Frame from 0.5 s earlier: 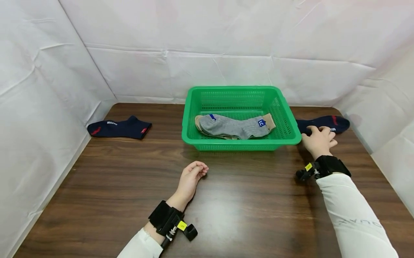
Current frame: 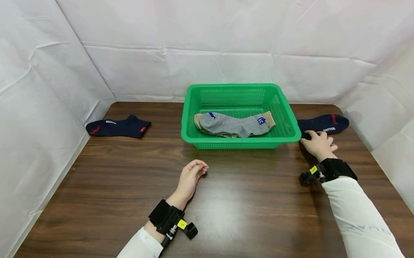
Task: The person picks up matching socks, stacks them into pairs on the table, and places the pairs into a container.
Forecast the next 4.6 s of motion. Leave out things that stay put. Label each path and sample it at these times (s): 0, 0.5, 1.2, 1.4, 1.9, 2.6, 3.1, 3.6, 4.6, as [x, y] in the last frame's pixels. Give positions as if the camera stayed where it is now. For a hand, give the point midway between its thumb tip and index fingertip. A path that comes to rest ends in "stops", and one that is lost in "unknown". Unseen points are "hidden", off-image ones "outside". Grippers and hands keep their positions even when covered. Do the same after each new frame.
navy sock with red marks: [319, 125] [318, 137] [304, 158] [292, 161] [264, 168] [242, 167] [236, 168] [237, 173] [238, 175]
left hand: [203, 166] [203, 166] [203, 167] [203, 167] [203, 166] [203, 166] [203, 166] [202, 165] [205, 179]
right hand: [306, 134] [309, 148] [295, 170] [284, 176] [257, 183] [231, 184] [230, 174] [273, 160] [272, 164]

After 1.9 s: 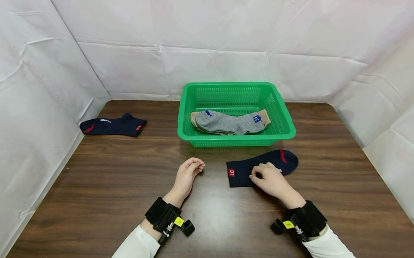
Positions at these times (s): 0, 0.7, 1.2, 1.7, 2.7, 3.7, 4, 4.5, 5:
navy sock with red marks: [260, 165] [238, 164] [233, 165] [234, 170] [235, 172] [233, 167] [230, 169] [224, 176] [223, 177]
left hand: [200, 164] [200, 164] [199, 164] [198, 163] [202, 177] [205, 170] [213, 174] [217, 170] [220, 173]
right hand: [253, 180] [228, 182] [227, 172] [269, 157] [268, 162] [263, 157] [250, 162] [230, 172] [226, 172]

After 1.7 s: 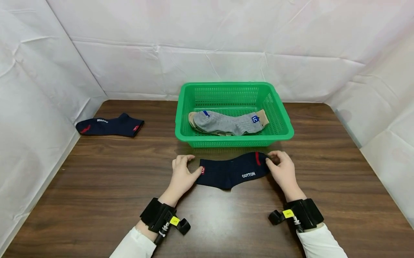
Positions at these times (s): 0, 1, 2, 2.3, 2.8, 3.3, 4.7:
navy sock with red marks: [232, 171] [233, 173] [231, 168] [228, 170] [222, 177] [221, 178] [216, 178]
left hand: [196, 164] [200, 178] [203, 171] [211, 175] [215, 171] [218, 174] [211, 176]
right hand: [267, 158] [266, 162] [261, 157] [248, 163] [228, 172] [224, 173] [220, 181]

